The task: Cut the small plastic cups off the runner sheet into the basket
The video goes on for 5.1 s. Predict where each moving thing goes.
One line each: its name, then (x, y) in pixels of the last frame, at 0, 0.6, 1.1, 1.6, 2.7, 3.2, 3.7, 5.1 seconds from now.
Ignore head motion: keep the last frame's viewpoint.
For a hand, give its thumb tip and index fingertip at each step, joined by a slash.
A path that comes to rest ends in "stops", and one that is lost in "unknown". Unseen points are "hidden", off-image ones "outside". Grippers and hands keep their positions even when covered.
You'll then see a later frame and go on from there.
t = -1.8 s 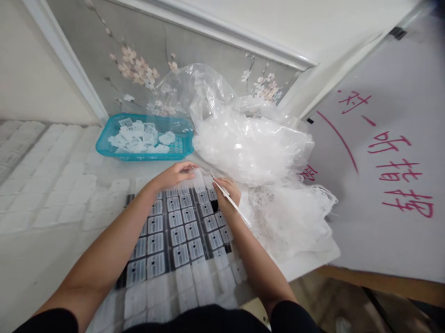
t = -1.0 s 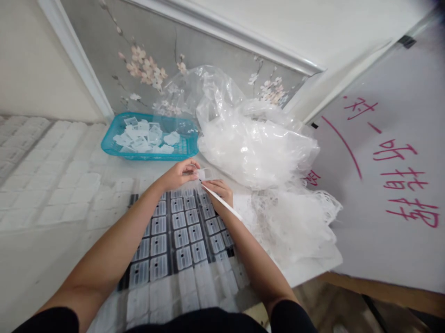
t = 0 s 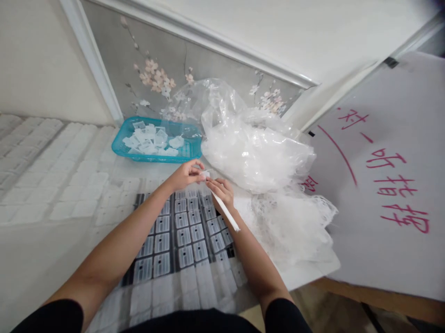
white craft knife: (225, 209) (233, 206) (240, 195) (234, 204) (243, 210) (240, 216) (235, 216) (233, 217)
left hand: (206, 178)/(203, 170) (205, 180)/(203, 171) (207, 186)/(211, 172) (210, 184)/(208, 165) (207, 187)/(205, 179) (210, 190)/(206, 186) stops
right hand: (210, 190)/(205, 182) (216, 186)/(211, 182) (219, 188)/(215, 186) (220, 183)/(215, 179) (226, 186)/(227, 194) (221, 194)/(224, 198) (217, 196)/(219, 199) (218, 195)/(212, 191)

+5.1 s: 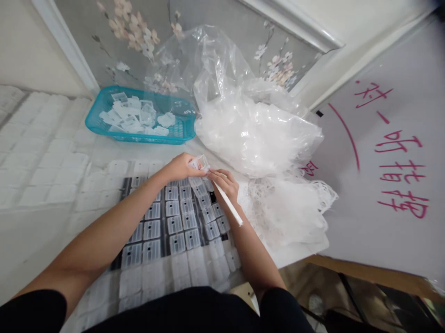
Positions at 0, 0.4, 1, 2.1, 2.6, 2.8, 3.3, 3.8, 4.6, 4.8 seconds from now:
white craft knife: (227, 203) (229, 212) (252, 198) (233, 194) (236, 193) (237, 189) (242, 188) (240, 187) (240, 183) (234, 183)
right hand: (212, 180)/(205, 175) (213, 182)/(207, 176) (231, 177)/(230, 173) (218, 181)/(214, 177) (217, 178)/(216, 178) (217, 176)/(216, 174) (222, 172)/(218, 171) (221, 171)/(219, 171) (224, 171)/(225, 170) (222, 173)/(226, 173)

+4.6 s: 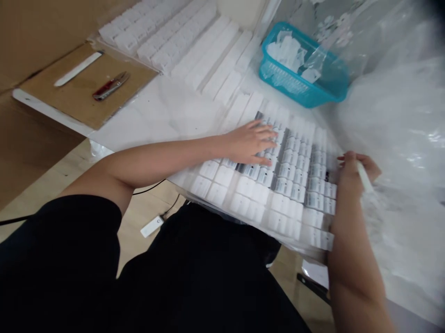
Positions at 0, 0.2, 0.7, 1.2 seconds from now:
white craft knife: (364, 177) (351, 174) (334, 171) (325, 164)
left hand: (272, 163)/(280, 147) (268, 110)/(270, 89) (250, 108)/(242, 79) (252, 107)/(238, 95)
right hand: (352, 154)/(345, 155) (345, 155)/(343, 159) (329, 156)/(335, 158) (325, 153)/(333, 154)

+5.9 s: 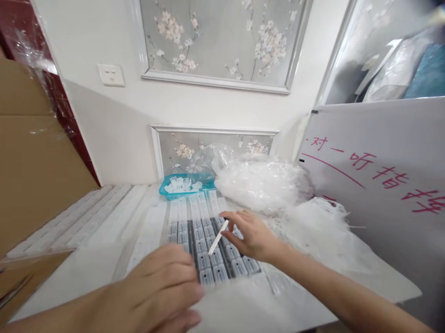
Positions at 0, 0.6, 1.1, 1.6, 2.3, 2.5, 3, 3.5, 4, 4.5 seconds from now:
white craft knife: (218, 238) (273, 237) (308, 296) (301, 293) (291, 262) (275, 240) (272, 244) (271, 241) (250, 236) (213, 260)
small clear plastic cup: (251, 265) (251, 265) (254, 264) (242, 249) (228, 231) hidden hidden hidden (202, 228) (174, 236)
small clear plastic cup: hidden (238, 237) (238, 237) (238, 237) (238, 237) (238, 237) (240, 237) (230, 214) (209, 221) (191, 240)
left hand: (195, 315)/(211, 302) (222, 288)/(230, 268) (256, 271)/(262, 265) unknown
right hand: (229, 233)/(223, 217) (251, 218)/(248, 229) (273, 278)/(283, 290) (271, 276)/(279, 285) (265, 253)/(267, 254) (255, 239)/(259, 240) (253, 243)/(257, 244) (250, 243)/(255, 243) (228, 211)/(223, 209) (197, 237)/(192, 236)

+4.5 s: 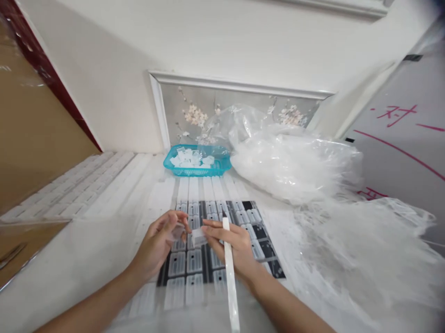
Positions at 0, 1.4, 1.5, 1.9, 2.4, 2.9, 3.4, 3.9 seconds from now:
white craft knife: (230, 273) (235, 275) (229, 276) (213, 287) (264, 253) (243, 264) (234, 276) (236, 284)
small clear plastic cup: (177, 232) (176, 235) (177, 233) (185, 239) (204, 231) (202, 231) (200, 243) (198, 248)
small clear plastic cup: (199, 237) (206, 225) (206, 227) (207, 225) (209, 222) (211, 219) (202, 232) (202, 241)
left hand: (179, 216)/(187, 221) (170, 211)/(188, 214) (171, 211)/(188, 214) (181, 216)/(197, 220) (199, 239)/(204, 216) (195, 238)/(199, 237) (191, 248)/(195, 249) (194, 250)/(192, 246)
right hand: (208, 235)/(201, 233) (209, 231)/(205, 230) (208, 232)/(204, 232) (192, 251)/(191, 241) (235, 215)/(234, 217) (221, 223)/(218, 226) (211, 234)/(207, 236) (208, 251)/(204, 252)

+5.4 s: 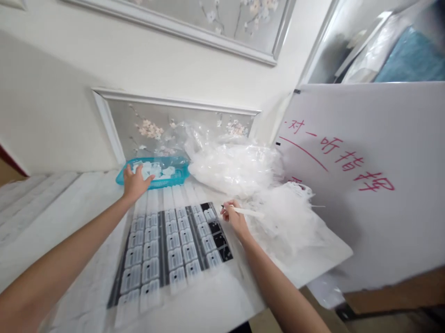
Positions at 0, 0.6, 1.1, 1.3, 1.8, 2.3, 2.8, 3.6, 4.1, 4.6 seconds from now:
white craft knife: (243, 212) (237, 212) (236, 212) (235, 212) (251, 225) (258, 272) (256, 271) (249, 247) (246, 246) (220, 236)
small clear plastic cup: (209, 215) (211, 215) (212, 216) (212, 215) (185, 202) hidden hidden hidden hidden (148, 232)
small clear plastic cup: (214, 259) (214, 259) (214, 259) (214, 259) (214, 259) (217, 264) (220, 264) (210, 243) (187, 230) (163, 217)
left hand: (158, 173)/(149, 166) (213, 218)/(218, 216) (213, 218)/(218, 217) (215, 220)/(219, 218) (192, 192)/(192, 197) (219, 271)/(221, 262) (222, 270)/(220, 268) (213, 243)/(219, 235) (213, 227)/(212, 230) (156, 211)/(158, 210)
right hand: (225, 200)/(225, 204) (222, 218)/(224, 219) (221, 218)/(224, 219) (221, 218)/(224, 219) (226, 228)/(232, 230) (231, 271)/(236, 278) (232, 271)/(235, 276) (223, 251)/(227, 254) (224, 253)/(226, 255) (196, 208)/(189, 208)

